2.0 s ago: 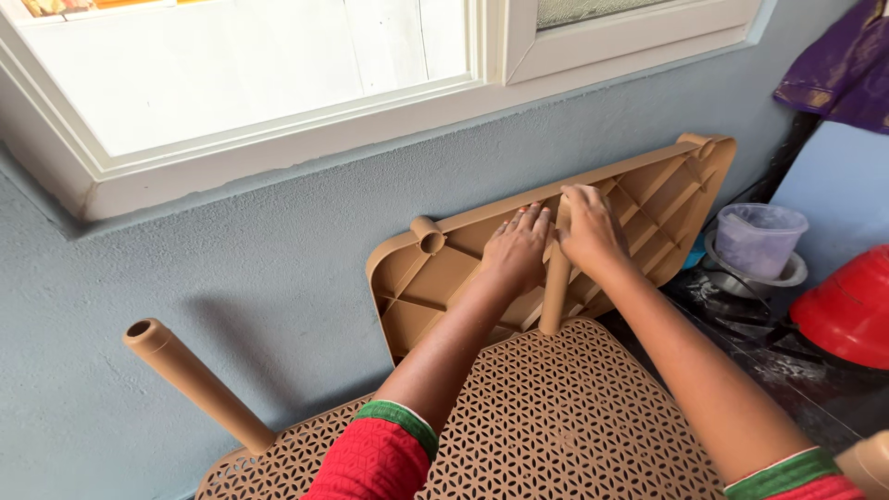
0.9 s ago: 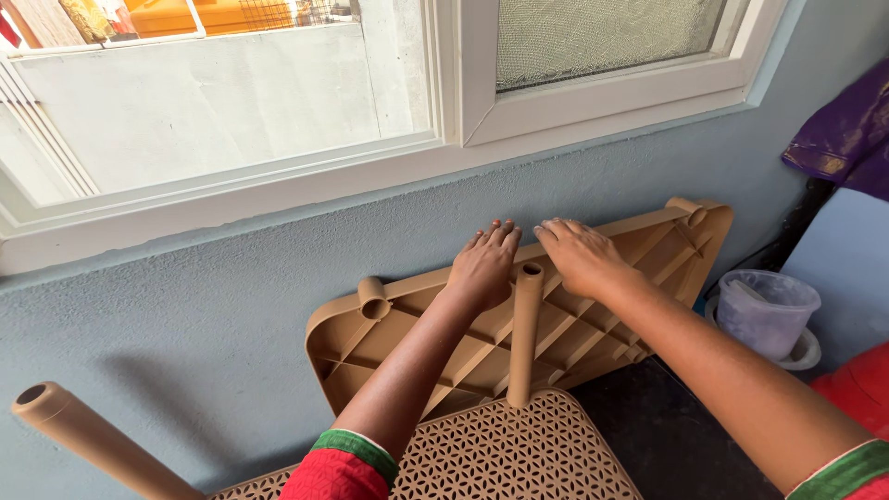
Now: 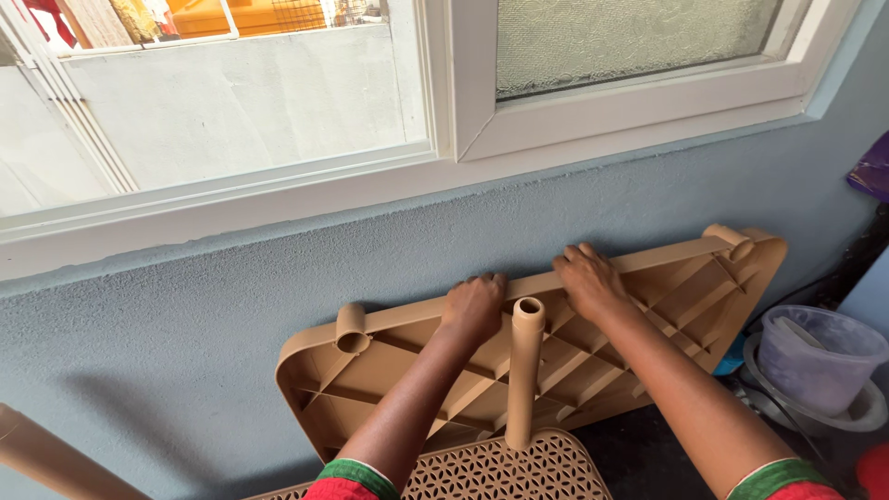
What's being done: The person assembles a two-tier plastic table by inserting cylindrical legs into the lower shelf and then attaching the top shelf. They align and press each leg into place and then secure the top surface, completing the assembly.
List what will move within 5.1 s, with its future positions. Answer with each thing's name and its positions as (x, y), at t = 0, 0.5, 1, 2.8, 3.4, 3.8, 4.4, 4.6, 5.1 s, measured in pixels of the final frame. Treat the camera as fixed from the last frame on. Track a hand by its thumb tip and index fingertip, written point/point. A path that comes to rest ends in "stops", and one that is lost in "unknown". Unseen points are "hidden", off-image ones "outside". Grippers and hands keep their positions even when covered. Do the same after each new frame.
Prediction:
left hand: (486, 304)/(494, 285) (490, 302)/(495, 289) (494, 277)/(499, 270) outside unknown
right hand: (580, 285)/(564, 271) (568, 289)/(564, 276) (581, 271)/(582, 262) outside unknown

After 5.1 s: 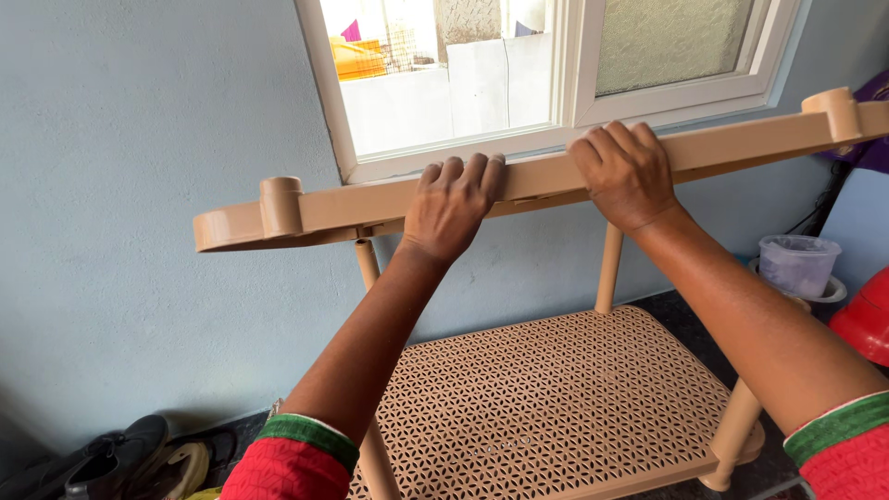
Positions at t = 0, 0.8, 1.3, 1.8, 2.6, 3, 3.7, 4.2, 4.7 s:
tan plastic tabletop: (542, 183) (527, 224) (534, 244) (535, 252) (544, 267) (545, 266) (541, 258) (535, 244) (534, 236)
left hand: (475, 187)/(488, 152) (390, 259)/(377, 215) (356, 302)/(327, 273) (362, 342)/(327, 304) (380, 386)/(354, 346) (370, 383)/(353, 343) (371, 378)/(345, 331) (332, 333)/(323, 302) (324, 307)/(320, 266)
right hand: (585, 146)/(582, 153) (594, 199)/(588, 197) (615, 242)/(600, 230) (613, 277)/(595, 258) (625, 322)/(599, 296) (622, 324)/(598, 297) (617, 310)/(586, 287) (614, 281)/(592, 259) (607, 251)/(587, 223)

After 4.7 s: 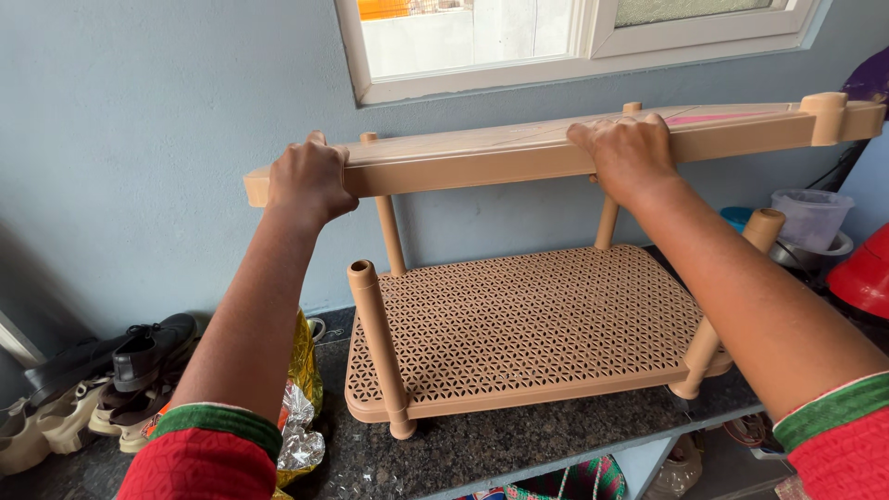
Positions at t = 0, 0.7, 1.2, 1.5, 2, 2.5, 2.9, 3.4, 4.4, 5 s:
tan plastic tabletop: (528, 146) (527, 138) (530, 149) (530, 155) (531, 170) (528, 177) (529, 179) (529, 188) (550, 189) (543, 184)
left hand: (342, 200)/(339, 165) (332, 192)/(331, 156) (334, 211)/(330, 179) (335, 218)/(332, 200) (348, 264)/(334, 234) (334, 282)/(343, 238) (337, 289)/(337, 244) (396, 277)/(366, 210) (689, 282)/(687, 209) (701, 242)/(730, 187)
right hand: (594, 165)/(578, 139) (584, 158)/(572, 133) (584, 168)/(571, 154) (589, 175)/(570, 169) (582, 218)/(560, 196) (580, 230)/(559, 207) (595, 255)/(570, 209) (602, 287)/(600, 230) (735, 291)/(763, 243) (739, 264)/(759, 239)

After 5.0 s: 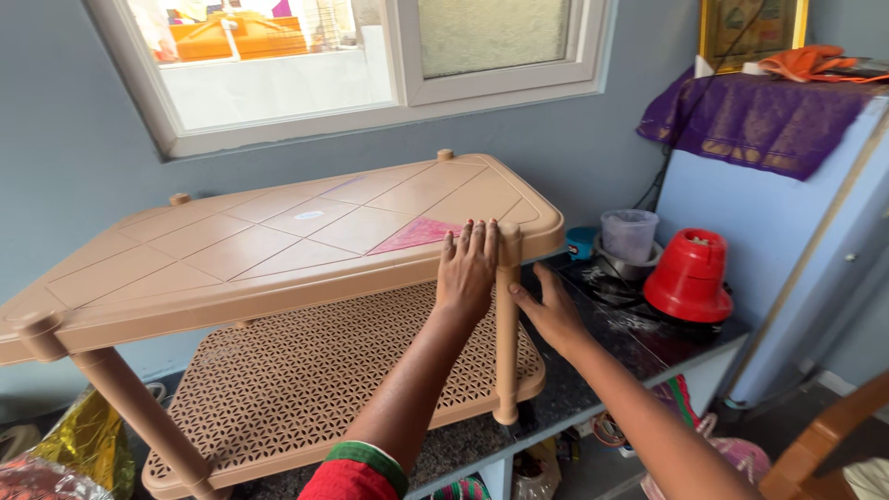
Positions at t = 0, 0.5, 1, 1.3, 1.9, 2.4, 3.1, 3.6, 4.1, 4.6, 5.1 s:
tan plastic tabletop: (308, 225) (312, 221) (320, 222) (319, 226) (318, 226) (306, 231) (275, 231) (265, 230) (275, 231) (275, 238) (297, 238)
left hand: (474, 269)/(488, 217) (487, 283)/(491, 213) (488, 275)/(495, 223) (487, 275)/(492, 230) (404, 292)/(411, 245) (311, 322)/(314, 272) (136, 354)/(142, 298) (156, 343)/(85, 307) (161, 363)/(96, 319) (148, 366)/(109, 305) (228, 337)/(189, 297)
right hand: (510, 288)/(537, 260) (496, 283)/(505, 254) (512, 291)/(530, 259) (515, 292)/(535, 240) (466, 305)/(460, 251) (386, 309)/(377, 270) (229, 334)/(203, 292) (181, 341)/(142, 293) (174, 330)/(155, 304) (225, 349)/(187, 302) (399, 315)/(381, 272)

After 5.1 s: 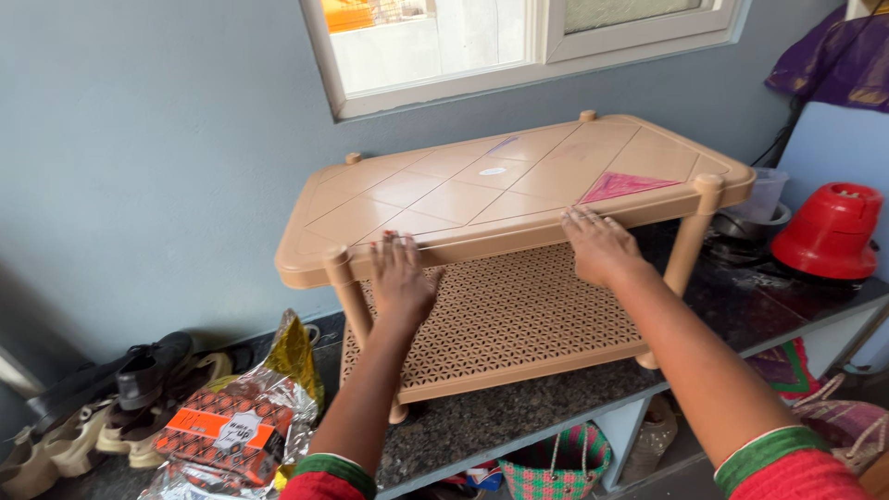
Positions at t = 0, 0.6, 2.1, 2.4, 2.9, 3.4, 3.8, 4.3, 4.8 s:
tan plastic tabletop: (496, 181) (507, 176) (490, 180) (486, 177) (477, 183) (477, 187) (476, 184) (482, 187) (502, 168)
left hand: (442, 266)/(405, 232) (615, 248)/(586, 202) (609, 168)/(589, 169) (606, 160)/(588, 166) (602, 151)/(584, 151) (602, 141)/(586, 138) (591, 137)/(578, 129) (588, 131)/(573, 125) (588, 126)/(572, 128)
right hand: (586, 250)/(563, 213) (640, 225)/(623, 195) (618, 168)/(613, 158) (613, 159)/(609, 153) (615, 154)/(609, 145) (614, 139)/(602, 133) (600, 133)/(587, 123) (597, 131)/(582, 127) (611, 125)/(593, 121)

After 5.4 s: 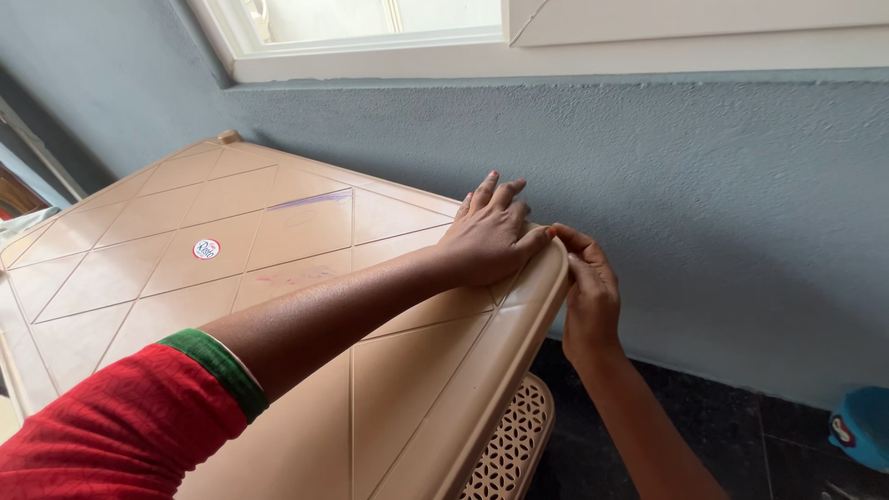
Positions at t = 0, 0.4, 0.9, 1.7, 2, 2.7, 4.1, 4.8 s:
tan plastic tabletop: (215, 260) (229, 263) (280, 266) (335, 255) (331, 246) (258, 259) (237, 265) (290, 268)
left hand: (542, 232)/(520, 209) (520, 221)/(509, 198) (525, 234)/(509, 236) (554, 232)/(541, 242) (541, 185)/(537, 193) (522, 167)/(532, 175) (335, 232)/(344, 206) (286, 226)/(299, 200)
right hand: (572, 252)/(552, 230) (524, 275)/(507, 263) (509, 288)/(493, 278) (504, 311)/(487, 299) (547, 239)/(529, 220) (495, 249)/(488, 222) (321, 248)/(359, 225) (273, 233)/(316, 217)

